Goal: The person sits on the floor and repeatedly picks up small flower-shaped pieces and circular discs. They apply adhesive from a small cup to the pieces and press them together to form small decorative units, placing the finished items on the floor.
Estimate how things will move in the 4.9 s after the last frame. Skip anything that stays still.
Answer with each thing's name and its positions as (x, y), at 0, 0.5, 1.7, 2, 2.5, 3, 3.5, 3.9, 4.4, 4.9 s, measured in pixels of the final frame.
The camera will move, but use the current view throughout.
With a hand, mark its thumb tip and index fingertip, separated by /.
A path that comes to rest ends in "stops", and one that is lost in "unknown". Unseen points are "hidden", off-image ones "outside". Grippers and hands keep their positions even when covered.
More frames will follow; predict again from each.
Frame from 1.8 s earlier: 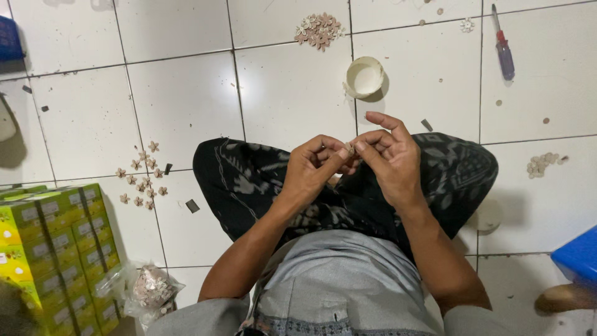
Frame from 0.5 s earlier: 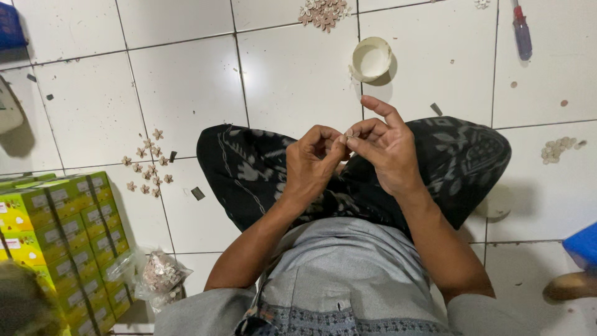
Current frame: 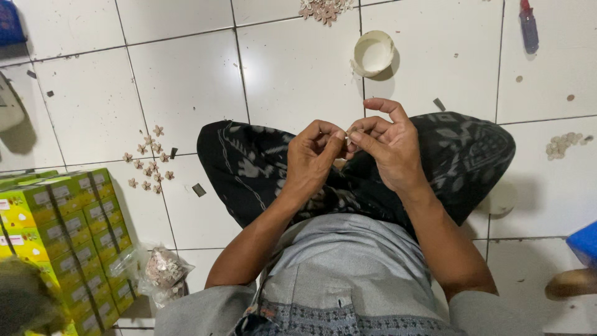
pink flower piece with round disc center: (347, 137) (348, 134) (344, 132) (347, 133) (349, 132) (220, 85) (150, 97) (144, 108) stops
left hand: (341, 134)/(344, 135) (334, 130)/(339, 133) (331, 127)/(338, 129) (334, 129)/(340, 132) (340, 136)/(343, 136) (223, 96)/(227, 93) (150, 93)/(152, 94) (148, 108)/(149, 113) (146, 110)/(147, 116) (121, 105)/(136, 116)
right hand: (355, 134)/(365, 104) (363, 127)/(367, 100) (353, 128)/(361, 100) (360, 124)/(363, 102) (370, 117)/(365, 101) (385, 108)/(389, 94) (374, 104)/(381, 89) (349, 102)/(357, 85) (352, 107)/(359, 89) (336, 118)/(339, 94)

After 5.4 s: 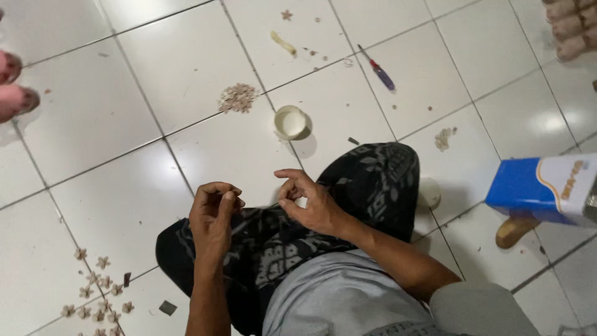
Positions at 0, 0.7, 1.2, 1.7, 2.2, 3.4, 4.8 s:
pink flower piece: hidden hidden hidden hidden hidden (251, 96) (263, 145)
left hand: (223, 192)/(231, 196) (249, 173)/(255, 188) (269, 176)/(271, 185) (257, 168)/(264, 179) (247, 170)/(251, 178) (252, 159)/(253, 156) (255, 141)/(260, 140)
right hand: (282, 199)/(278, 174) (448, 163)/(466, 157) (445, 150)/(466, 137) (464, 157)/(481, 143) (350, 116)/(358, 96) (249, 99)/(250, 60) (286, 118)/(282, 101)

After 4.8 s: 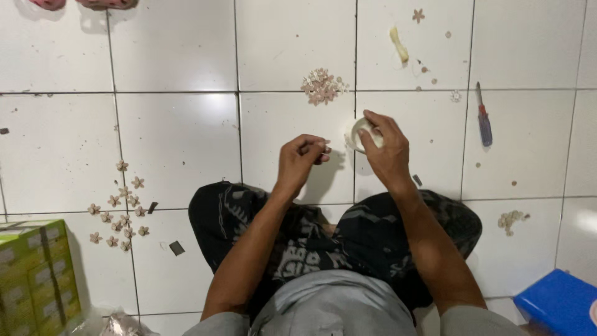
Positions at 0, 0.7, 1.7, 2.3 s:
pink flower piece: (326, 149) (289, 167) (332, 186) (338, 194)
left hand: (321, 142)/(325, 141) (282, 163)/(287, 162) (322, 186)/(328, 186) (326, 190)/(336, 189)
right hand: (363, 133)/(368, 113) (351, 151)/(361, 138) (337, 184)/(344, 160) (340, 206)/(338, 202)

